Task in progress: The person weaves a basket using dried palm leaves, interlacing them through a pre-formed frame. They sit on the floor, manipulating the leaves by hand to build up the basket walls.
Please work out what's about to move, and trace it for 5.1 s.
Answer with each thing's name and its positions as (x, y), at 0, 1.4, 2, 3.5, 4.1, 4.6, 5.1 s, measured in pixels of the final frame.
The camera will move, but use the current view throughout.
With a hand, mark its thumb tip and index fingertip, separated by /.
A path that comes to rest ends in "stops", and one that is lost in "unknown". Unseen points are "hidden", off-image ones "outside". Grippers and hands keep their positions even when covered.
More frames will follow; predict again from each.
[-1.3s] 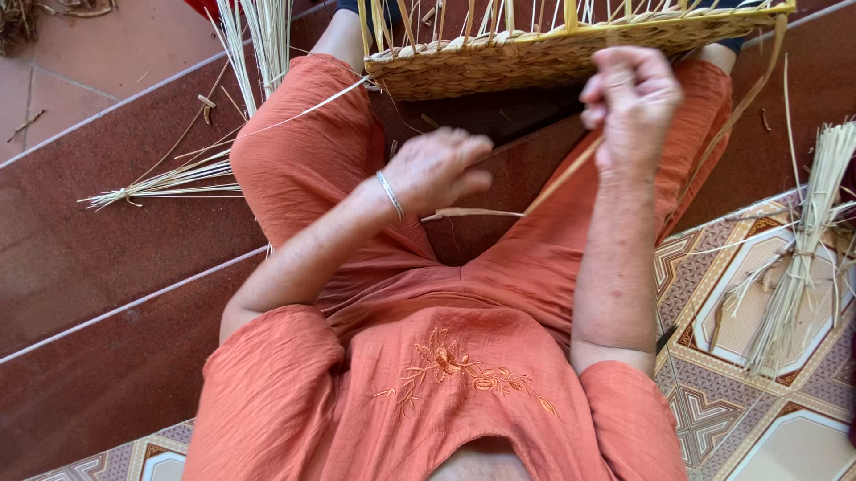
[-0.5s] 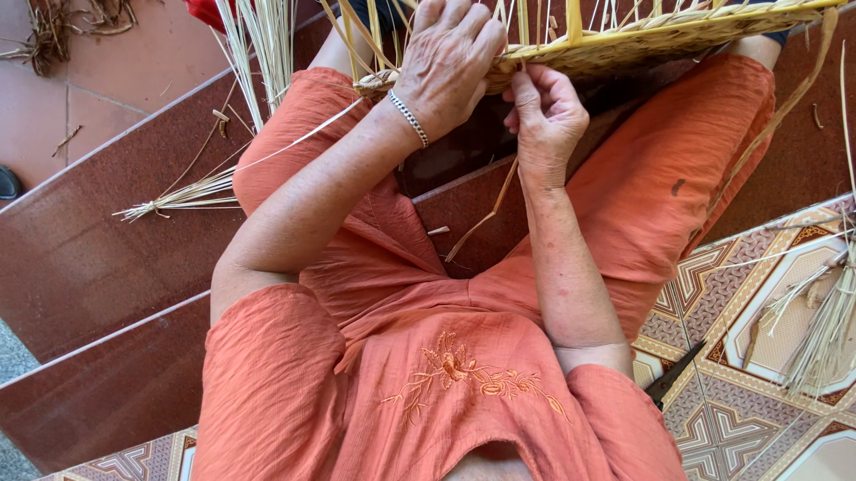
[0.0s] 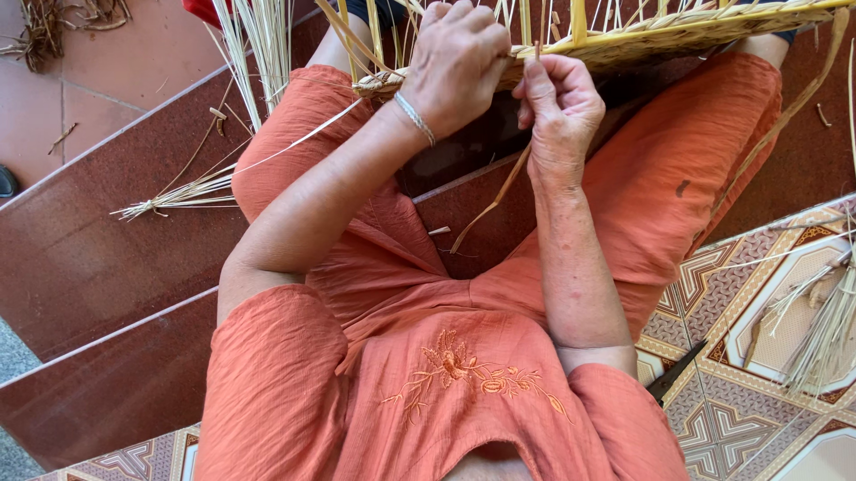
tan dried palm leaf strip: (516, 168) (501, 163) (505, 167) (490, 176) (491, 170) (499, 165) (502, 158)
left hand: (497, 56)/(494, 53) (481, 37)/(493, 36) (501, 47)/(505, 40) (499, 50)/(487, 46) (500, 70)/(494, 63) (497, 50)/(502, 49) (493, 19)/(484, 31)
right hand: (533, 64)/(533, 70) (508, 64)/(506, 70) (510, 66)/(510, 74) (507, 69)/(516, 69) (513, 64)/(516, 75) (509, 66)/(512, 74) (505, 72)/(508, 70)

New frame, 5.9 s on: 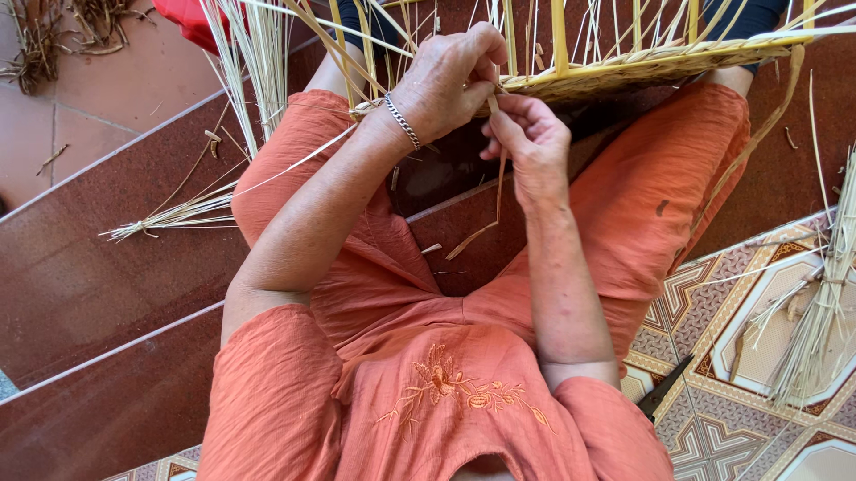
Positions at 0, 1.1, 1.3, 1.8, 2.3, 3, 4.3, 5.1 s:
tan dried palm leaf strip: (502, 167) (508, 145) (501, 139) (495, 135) (490, 128) (499, 128) (471, 108) (493, 107)
left hand: (490, 78)/(493, 57) (488, 91)/(491, 52) (464, 93)/(474, 57) (471, 93)/(478, 57) (458, 90)/(491, 52) (479, 76)/(472, 63) (495, 61)/(498, 56) (494, 77)/(500, 63)
right hand: (496, 112)/(496, 102) (537, 110)/(527, 141) (536, 91)/(525, 127) (508, 81)/(503, 119) (500, 70)/(497, 105) (488, 56)/(478, 46) (506, 81)/(524, 97) (503, 80)/(523, 93)

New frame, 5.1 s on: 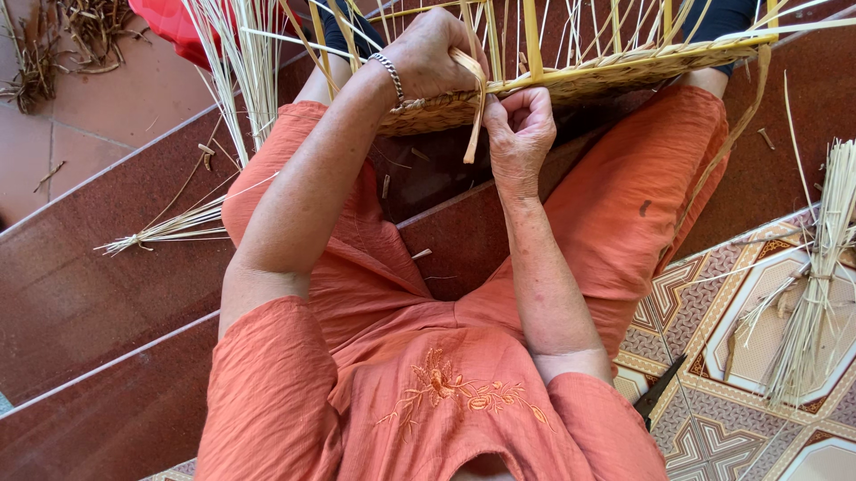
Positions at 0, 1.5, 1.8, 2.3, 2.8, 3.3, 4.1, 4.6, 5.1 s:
tan dried palm leaf strip: (479, 114) (499, 115) (505, 108) (526, 118) (498, 103) (530, 112) (526, 163) (582, 183) (516, 133)
left hand: (479, 85)/(484, 71) (463, 73)/(482, 60) (453, 113)/(493, 44) (458, 89)/(487, 39) (464, 91)/(486, 26) (475, 97)/(478, 76) (476, 70)/(468, 68) (473, 15)/(486, 19) (510, 102)/(519, 76)
right hand: (487, 88)/(506, 99) (534, 155)/(542, 152) (551, 135)/(563, 132) (574, 149)/(585, 128) (501, 114)/(509, 115) (552, 125)/(561, 131) (541, 189)/(543, 186) (630, 204)/(607, 188) (544, 102)/(535, 149)

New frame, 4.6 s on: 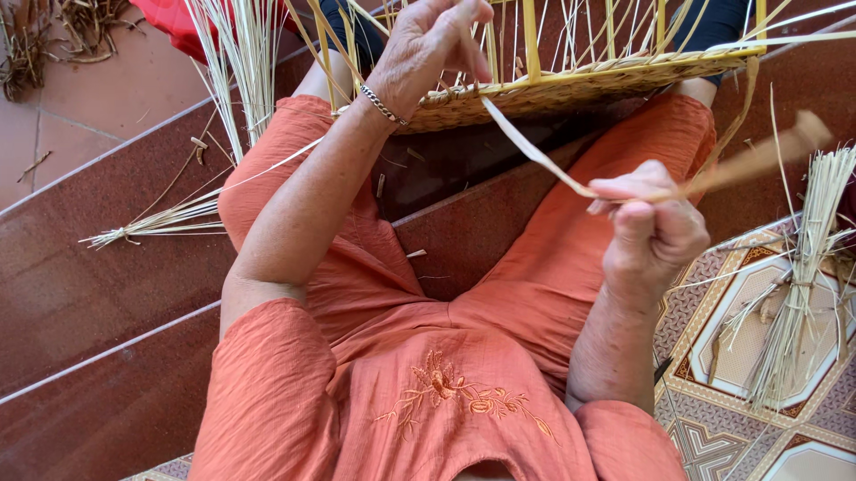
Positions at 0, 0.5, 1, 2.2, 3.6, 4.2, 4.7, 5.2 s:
tan dried palm leaf strip: (575, 184) (511, 135) (485, 93) (500, 132) (493, 139) (547, 175) (496, 115) (486, 92)
left hand: (472, 17)/(485, 22) (506, 104)/(516, 79) (486, 71)/(492, 67) (487, 74)/(489, 73) (487, 97)/(477, 90) (487, 63)/(479, 43) (490, 75)/(497, 65) (489, 83)/(494, 74)
right hand: (621, 206)/(599, 190) (540, 105)/(530, 151) (495, 117)/(500, 99) (519, 186)/(524, 185) (505, 193)/(502, 182) (582, 151)/(572, 165) (562, 87)/(520, 119) (494, 126)/(493, 106)

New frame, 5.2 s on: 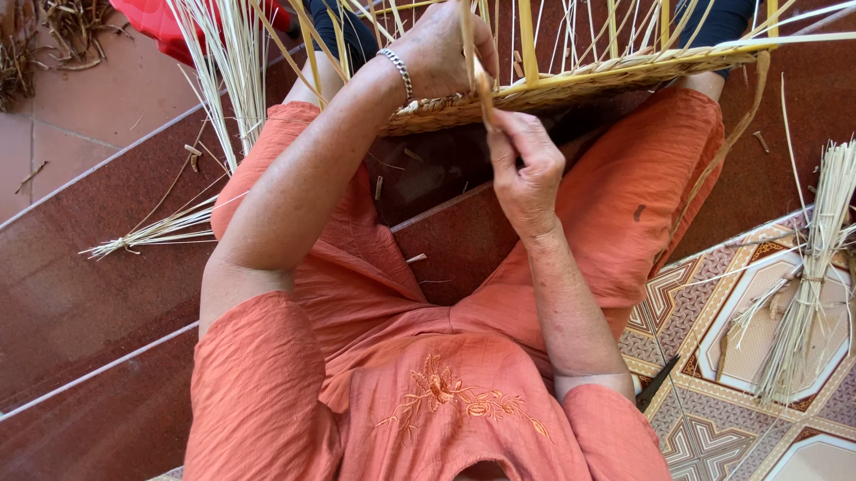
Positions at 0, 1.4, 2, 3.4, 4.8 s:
tan dried palm leaf strip: (483, 91) (475, 102) (499, 108) (544, 141) (514, 128)
left hand: (486, 81)/(491, 71) (478, 91)/(481, 91) (491, 77)/(489, 69) (494, 94)/(487, 87) (484, 61)/(485, 55)
right hand: (492, 127)/(491, 107) (487, 104)/(500, 100) (539, 140)/(543, 144) (580, 174)/(584, 170) (507, 69)/(505, 102)

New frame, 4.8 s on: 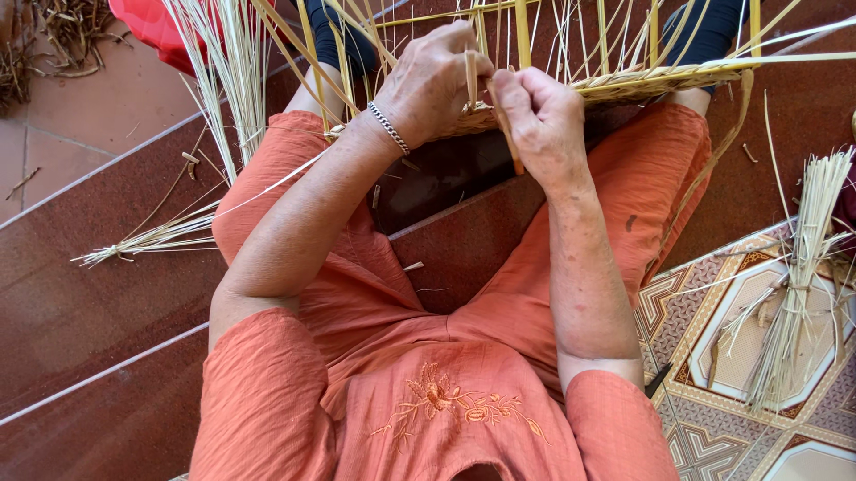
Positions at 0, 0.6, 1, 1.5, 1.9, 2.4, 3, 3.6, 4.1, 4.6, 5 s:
tan dried palm leaf strip: (510, 139) (469, 118) (471, 112) (470, 112) (480, 115) (485, 112) (519, 124) (539, 125) (524, 122) (549, 174) (598, 122)
left hand: (481, 74)/(482, 68) (503, 91)/(498, 83) (514, 81)/(513, 71) (505, 90)/(505, 82) (497, 101)/(495, 82) (504, 100)/(510, 87) (487, 91)/(504, 79) (465, 125)/(511, 63) (495, 69)/(494, 82) (466, 40)/(515, 10) (525, 84)/(531, 51)
right hand: (504, 82)/(501, 114) (511, 115)/(517, 121) (505, 101)/(516, 115) (506, 104)/(516, 116) (506, 106)/(520, 115) (496, 119)/(512, 113) (547, 154)/(543, 160) (535, 167)/(564, 129) (528, 120)/(546, 136) (558, 178)/(551, 154) (606, 123)/(581, 128)

